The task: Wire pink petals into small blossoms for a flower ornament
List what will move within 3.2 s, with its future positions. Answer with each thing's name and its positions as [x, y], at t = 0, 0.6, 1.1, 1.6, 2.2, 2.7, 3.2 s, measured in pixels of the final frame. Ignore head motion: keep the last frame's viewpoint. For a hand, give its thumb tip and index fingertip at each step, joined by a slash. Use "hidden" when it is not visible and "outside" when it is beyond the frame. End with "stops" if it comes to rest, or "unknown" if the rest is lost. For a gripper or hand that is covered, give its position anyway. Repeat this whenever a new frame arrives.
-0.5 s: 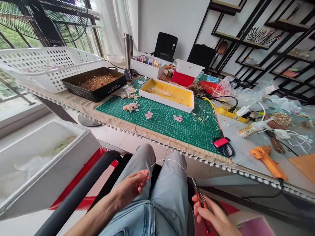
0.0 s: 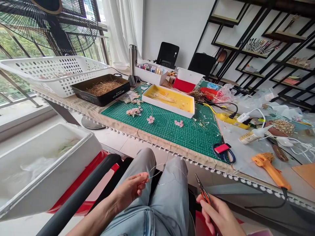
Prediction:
red-handled pliers: [205, 195] [236, 144] [234, 151] stops
thin silver wire: [160, 167] [162, 177] [161, 171] [167, 165] [163, 169] [164, 175] [165, 165]
pink petal: [177, 123] [177, 123] [177, 123] [177, 123] [180, 122] [163, 158] [165, 170]
pink lighter: [222, 148] [226, 137] [215, 138] stops
left hand: [149, 175]/[147, 175] [155, 168]/[157, 166] [161, 165]/[163, 163] [156, 156]/[158, 160] [159, 161]/[157, 168] [164, 162]/[163, 165] [167, 169]/[162, 175]
right hand: [200, 195]/[197, 200] [225, 143]/[227, 141] [167, 173]/[168, 184] [179, 167]/[179, 178] [179, 123]/[183, 128] [165, 159]/[162, 164] [166, 179]/[164, 174]

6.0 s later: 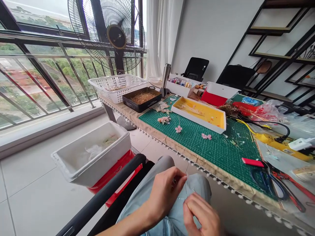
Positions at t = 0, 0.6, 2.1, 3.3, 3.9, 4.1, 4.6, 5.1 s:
thin silver wire: [186, 191] [191, 194] [193, 191] stops
pink petal: [186, 178] [191, 186] [189, 189] [190, 188] [188, 186] [188, 187] stops
left hand: [187, 178]/[186, 182] [193, 180]/[189, 188] [192, 186]/[191, 192] [188, 183]/[187, 187] [187, 182]/[187, 186] [187, 182]/[187, 186] [187, 185]/[189, 188] [187, 186]/[190, 187]
right hand: [187, 200]/[189, 222] [191, 186]/[187, 194] [200, 195]/[196, 188] [209, 193]/[217, 220] stops

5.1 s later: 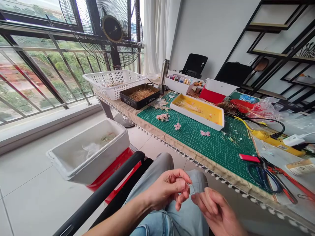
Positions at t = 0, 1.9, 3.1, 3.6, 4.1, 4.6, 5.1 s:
thin silver wire: [193, 189] [182, 193] [188, 176] [190, 185] [191, 192] [189, 186] [187, 193]
pink petal: [188, 185] [170, 160] [183, 176] [179, 174] [182, 176] [184, 177] [185, 180]
left hand: [187, 182]/[190, 183] [170, 160]/[172, 160] [188, 174]/[184, 174] [182, 168]/[178, 170] [185, 176]/[182, 176] [188, 175]/[185, 176] [189, 178]/[186, 177]
right hand: [209, 189]/[216, 215] [185, 191]/[183, 181] [183, 184]/[182, 194] unknown

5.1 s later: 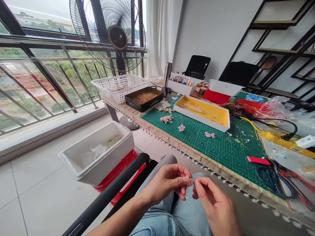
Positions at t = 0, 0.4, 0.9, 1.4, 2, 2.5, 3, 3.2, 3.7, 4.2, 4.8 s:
thin silver wire: [192, 195] [192, 196] [192, 197] [191, 195] [192, 197] [194, 203] [198, 203] [201, 205] [205, 198] [204, 202] [207, 206]
pink petal: [190, 182] [190, 184] [189, 186] [189, 186] [191, 188] [193, 193] [198, 195] [201, 198] [204, 204] [201, 201] [204, 207]
left hand: [194, 179]/[191, 179] [193, 181]/[192, 180] [192, 183]/[193, 182] [190, 182]/[192, 182] [190, 182]/[192, 181] [194, 186]/[195, 186] [199, 192]/[200, 189] [203, 190]/[202, 191] [208, 193]/[204, 199] [206, 191]/[199, 196] [209, 196]/[200, 199]
right hand: [196, 182]/[193, 186] [195, 184]/[192, 189] [196, 185]/[193, 191] [195, 184]/[192, 192] [194, 183]/[190, 190] [198, 194]/[193, 193] [203, 196]/[199, 195] [205, 198]/[202, 199] [208, 199]/[201, 205] [204, 200]/[199, 201] [207, 203]/[202, 206]

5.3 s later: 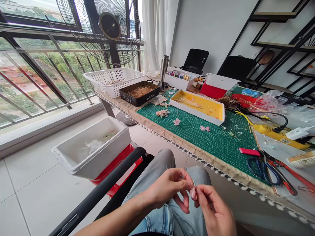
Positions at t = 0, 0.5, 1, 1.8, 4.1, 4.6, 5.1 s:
thin silver wire: [194, 187] [193, 183] [196, 186] [191, 185] [162, 154] [172, 158] [184, 165]
pink petal: [193, 193] [192, 189] [192, 188] [190, 187] [152, 147] [166, 155] [181, 164]
pink petal: [202, 128] [202, 128] [202, 128] [202, 128] [202, 128] [207, 129] [186, 156]
left hand: [198, 183]/[191, 186] [196, 182]/[190, 185] [196, 183]/[189, 184] [193, 178]/[189, 182] [153, 145]/[153, 146] [172, 154]/[170, 159] [185, 157]/[185, 161]
right hand: [197, 190]/[193, 195] [197, 184]/[193, 188] [199, 184]/[196, 187] [195, 183]/[193, 190] [220, 183]/[216, 191] [206, 129]/[209, 132] [187, 159]/[186, 163]

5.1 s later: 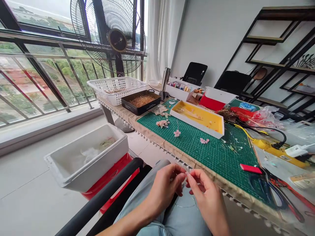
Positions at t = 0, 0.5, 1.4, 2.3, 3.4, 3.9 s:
thin silver wire: [185, 184] [186, 199] [179, 203] [180, 203] [192, 202] [197, 187]
pink petal: [181, 182] [177, 186] [180, 190] [181, 192] [185, 190] [180, 195]
pink petal: [187, 174] [179, 178] [181, 180] [182, 183] [187, 188] [186, 194]
left hand: [186, 174]/[186, 178] [186, 173]/[182, 179] [184, 174]/[182, 180] [185, 174]/[182, 181] [188, 184]/[188, 189] [190, 181]/[187, 185]
right hand: [188, 177]/[186, 180] [201, 195]/[198, 197] [182, 186]/[183, 192] [184, 183]/[186, 194] [193, 174]/[193, 180] [211, 178]/[210, 186]

